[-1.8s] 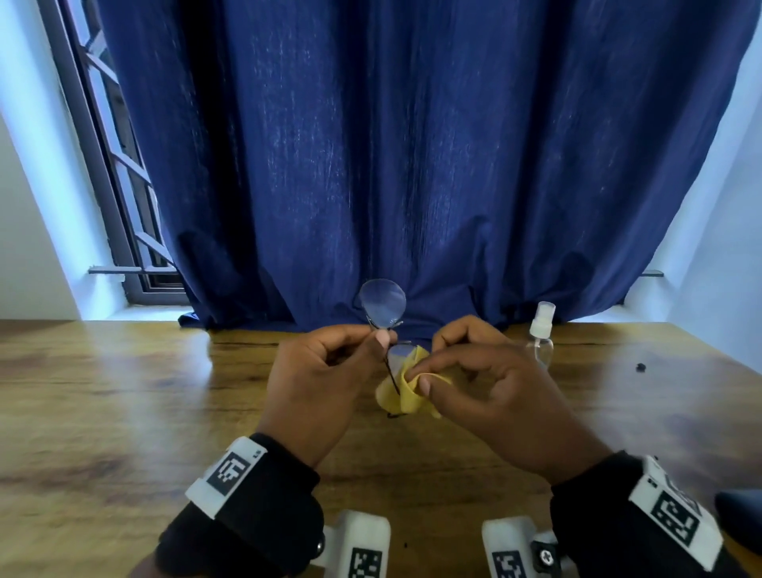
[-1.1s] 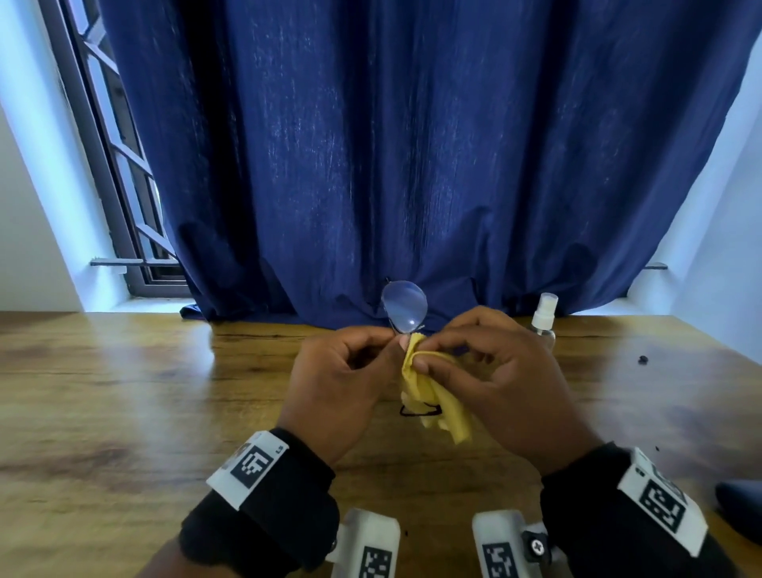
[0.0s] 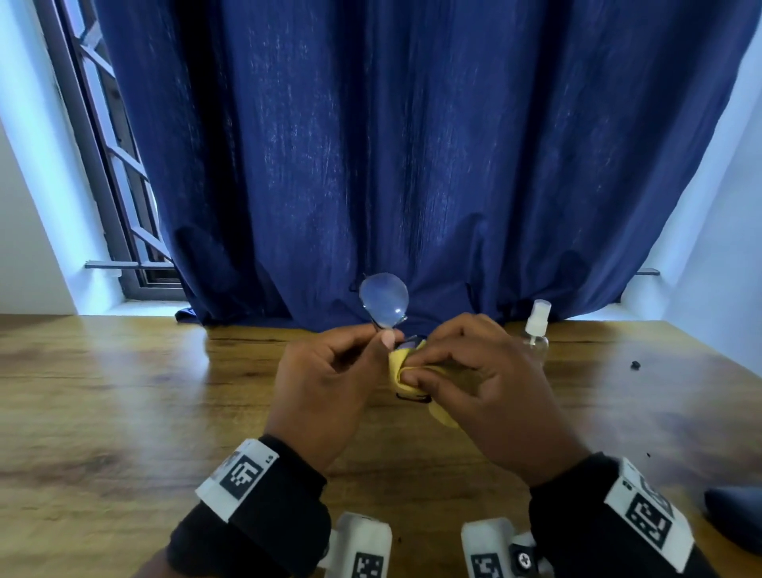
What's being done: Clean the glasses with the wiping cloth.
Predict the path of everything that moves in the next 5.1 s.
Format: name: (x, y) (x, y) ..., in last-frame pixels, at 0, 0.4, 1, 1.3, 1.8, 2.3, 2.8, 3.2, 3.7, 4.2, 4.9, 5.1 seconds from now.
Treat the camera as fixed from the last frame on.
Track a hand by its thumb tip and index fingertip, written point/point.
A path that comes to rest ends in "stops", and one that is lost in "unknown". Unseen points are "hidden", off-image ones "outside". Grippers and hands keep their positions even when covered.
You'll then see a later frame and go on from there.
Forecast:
thin-framed eyeglasses: (393, 330) (399, 334) (390, 331) (392, 330) (397, 336) (409, 341) (384, 336) (383, 333) (371, 330) (363, 326) (375, 332) (396, 335)
yellow wiping cloth: (411, 375) (422, 381) (407, 376) (417, 369) (417, 374) (422, 374) (415, 400) (415, 397) (392, 378) (395, 370) (398, 386) (404, 383)
left hand: (391, 337)/(405, 329) (396, 340)/(414, 336) (386, 335)/(401, 330) (387, 338)/(402, 332) (395, 345)/(410, 340) (408, 353)/(423, 352) (374, 336)/(389, 334) (372, 333)/(387, 331) (365, 328)/(379, 327) (357, 323)/(373, 325) (365, 330)/(382, 330) (387, 339)/(406, 347)
right hand: (408, 375)/(404, 365) (418, 366)/(411, 354) (413, 378)/(409, 365) (424, 361)/(420, 352) (417, 364)/(413, 351) (417, 369)/(431, 361) (407, 397)/(433, 385) (409, 382)/(428, 375) (405, 391)/(392, 375) (420, 372)/(403, 365) (407, 390)/(401, 372) (409, 380)/(408, 361)

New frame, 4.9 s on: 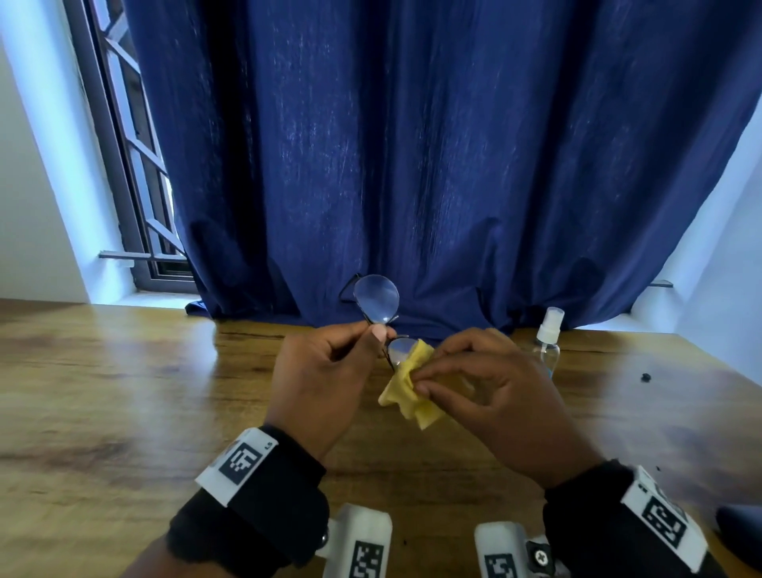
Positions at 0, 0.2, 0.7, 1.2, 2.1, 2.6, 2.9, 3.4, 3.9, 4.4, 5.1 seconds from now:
thin-framed eyeglasses: (388, 330) (410, 334) (454, 367) (444, 383) (456, 374) (442, 428) (435, 435) (442, 367) (453, 398) (444, 390) (443, 374)
yellow wiping cloth: (410, 385) (417, 382) (470, 350) (458, 370) (479, 380) (476, 391) (468, 389) (502, 371) (470, 369) (451, 358) (434, 325)
left hand: (379, 328)/(396, 329) (401, 338)/(419, 347) (445, 360)/(457, 368) (447, 359)/(455, 380) (458, 369)/(461, 388) (450, 377)/(447, 406) (447, 375)/(449, 401) (431, 360)/(451, 373) (449, 380)/(463, 399) (436, 371)/(445, 396) (438, 374)/(449, 378)
right hand: (419, 390)/(413, 371) (422, 379)/(421, 360) (475, 333)/(472, 326) (452, 336)/(452, 323) (485, 319)/(494, 324) (484, 318)/(490, 324) (486, 320)/(495, 325) (544, 311)/(546, 314) (488, 328)/(476, 319) (449, 342)/(443, 331) (456, 343)/(440, 319)

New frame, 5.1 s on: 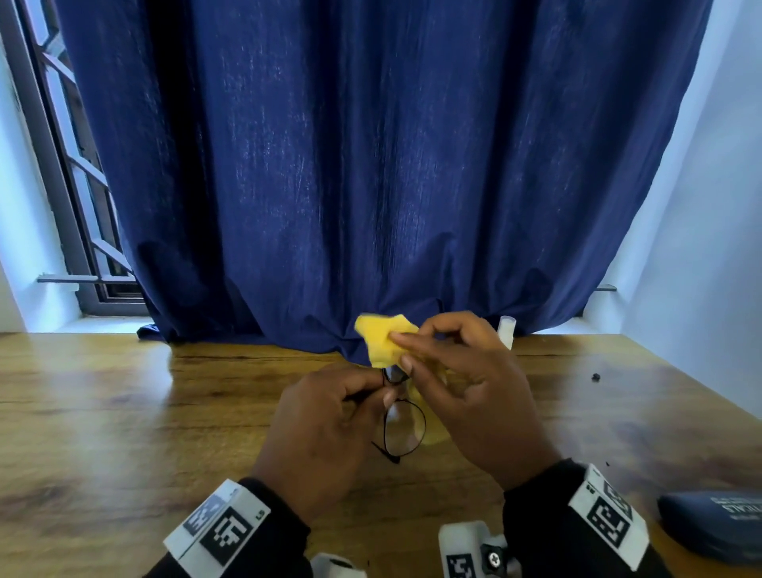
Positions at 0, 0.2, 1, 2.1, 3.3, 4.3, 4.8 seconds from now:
thin-framed eyeglasses: (399, 391) (400, 393) (392, 399) (393, 380) (362, 354) (347, 346) (334, 345)
yellow wiping cloth: (388, 342) (407, 346) (393, 359) (390, 337) (424, 368) (374, 441) (377, 421)
left hand: (394, 391)/(405, 394) (392, 392)/(405, 397) (380, 385)/(397, 402) (379, 372)/(402, 373) (349, 353)/(365, 349) (335, 350)/(354, 345) (327, 342)/(343, 336)
right hand: (410, 359)/(394, 336) (423, 351)/(404, 329) (422, 367)/(390, 359) (427, 351)/(385, 318) (432, 344)/(406, 312) (366, 406)/(345, 379) (376, 371)/(360, 337)

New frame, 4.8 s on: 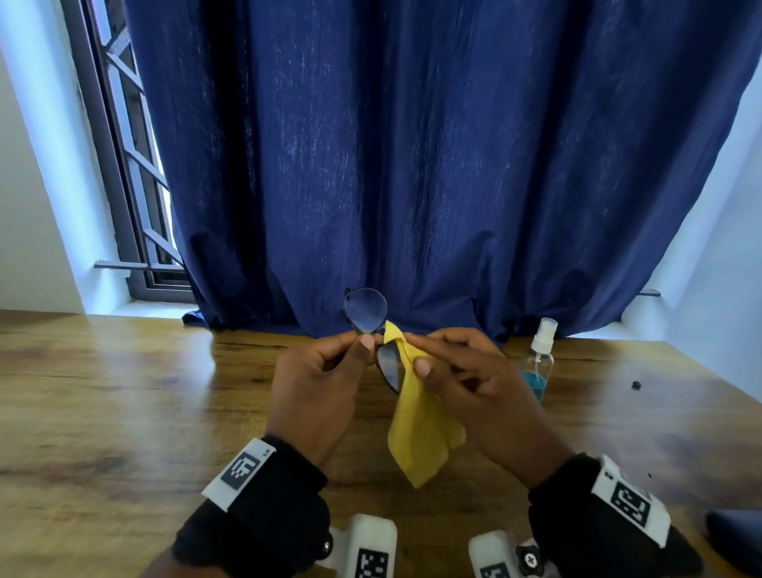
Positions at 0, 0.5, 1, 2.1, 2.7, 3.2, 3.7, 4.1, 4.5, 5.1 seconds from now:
thin-framed eyeglasses: (379, 338) (395, 326) (405, 336) (430, 377) (445, 419) (437, 415) (406, 373) (407, 359) (442, 400) (453, 418)
yellow wiping cloth: (420, 415) (421, 424) (426, 403) (453, 401) (486, 340) (477, 344) (447, 388) (441, 400) (457, 365) (484, 404)
left hand: (372, 335)/(389, 331) (395, 348)/(410, 337) (398, 349)/(415, 342) (417, 387)/(427, 372) (437, 413)/(442, 417) (428, 405)/(437, 410) (400, 366)/(414, 371) (398, 359)/(409, 368) (432, 385)/(446, 397) (450, 406)/(457, 419)
right hand: (420, 366)/(404, 332) (411, 393)/(419, 335) (430, 368)/(436, 330) (471, 359)/(451, 359) (481, 352)/(476, 343) (482, 349)/(469, 328) (455, 387)/(452, 368) (455, 379)/(442, 368) (459, 366)/(454, 354) (459, 369)/(483, 364)

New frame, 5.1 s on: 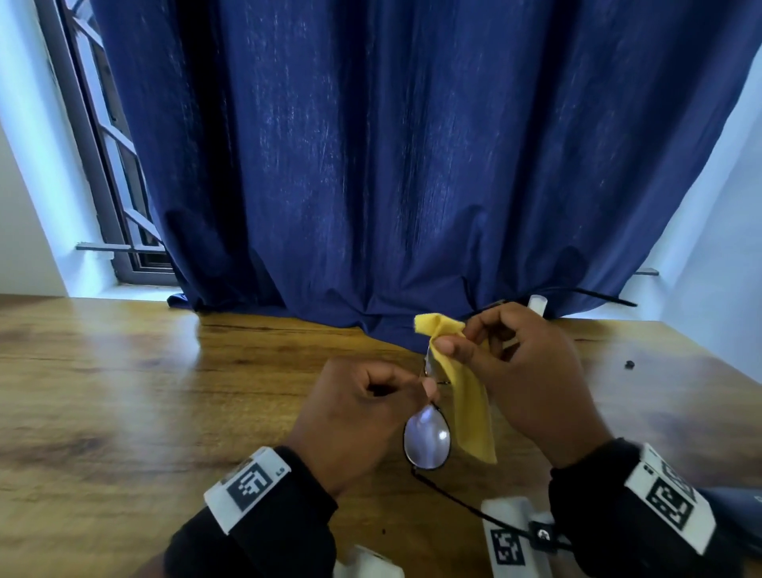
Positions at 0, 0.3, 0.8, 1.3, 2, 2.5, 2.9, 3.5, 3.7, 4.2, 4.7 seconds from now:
thin-framed eyeglasses: (432, 396) (424, 403) (423, 398) (418, 400) (413, 404) (407, 398) (424, 411) (416, 396) (408, 389) (399, 373) (403, 376)
yellow wiping cloth: (464, 381) (446, 365) (450, 383) (463, 394) (456, 412) (442, 401) (453, 408) (445, 386) (444, 392) (452, 385) (430, 350)
left hand: (430, 383)/(437, 396) (427, 380)/(430, 397) (421, 385)/(432, 402) (416, 388)/(423, 398) (413, 390)/(428, 394) (403, 383)/(421, 382) (419, 392)/(435, 394) (413, 376)/(421, 382) (407, 368)/(413, 374) (390, 357)/(399, 364) (395, 359)/(404, 369)
right hand: (439, 346)/(465, 340) (428, 377)/(456, 336) (437, 352)/(443, 349) (446, 340)/(453, 353) (427, 374)/(451, 367) (420, 388)/(437, 357) (423, 358)/(474, 373) (424, 359)/(438, 343) (419, 365)/(432, 350) (448, 333)/(460, 378) (436, 348)/(429, 339)

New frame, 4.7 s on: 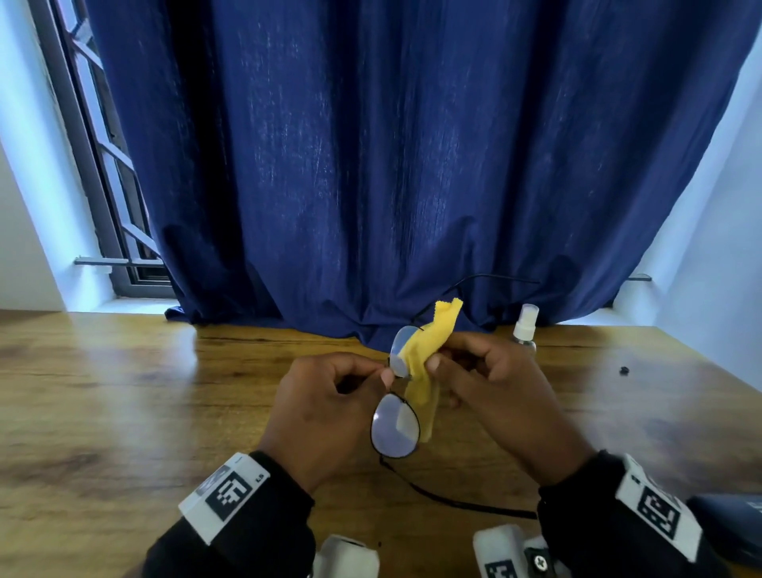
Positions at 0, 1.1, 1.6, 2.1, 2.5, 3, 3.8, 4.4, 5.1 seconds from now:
thin-framed eyeglasses: (396, 386) (422, 423) (421, 428) (395, 424) (400, 414) (397, 400) (410, 446) (420, 438) (397, 456)
yellow wiping cloth: (424, 360) (454, 409) (447, 408) (444, 424) (438, 409) (428, 403) (433, 378) (433, 389) (422, 403)
left hand: (389, 370)/(397, 379) (420, 403)/(429, 417) (419, 406)/(430, 421) (402, 390)/(404, 412) (399, 396)/(411, 400) (392, 386)/(403, 383) (418, 404)/(428, 413) (425, 406)/(440, 424) (398, 404)/(402, 429)
right hand: (430, 358)/(422, 349) (431, 347)/(452, 375) (414, 370)/(443, 380) (420, 405)/(424, 387) (422, 389)/(418, 370) (429, 376)/(425, 373) (423, 363)/(429, 323) (418, 364)/(415, 383) (405, 393)/(405, 377)

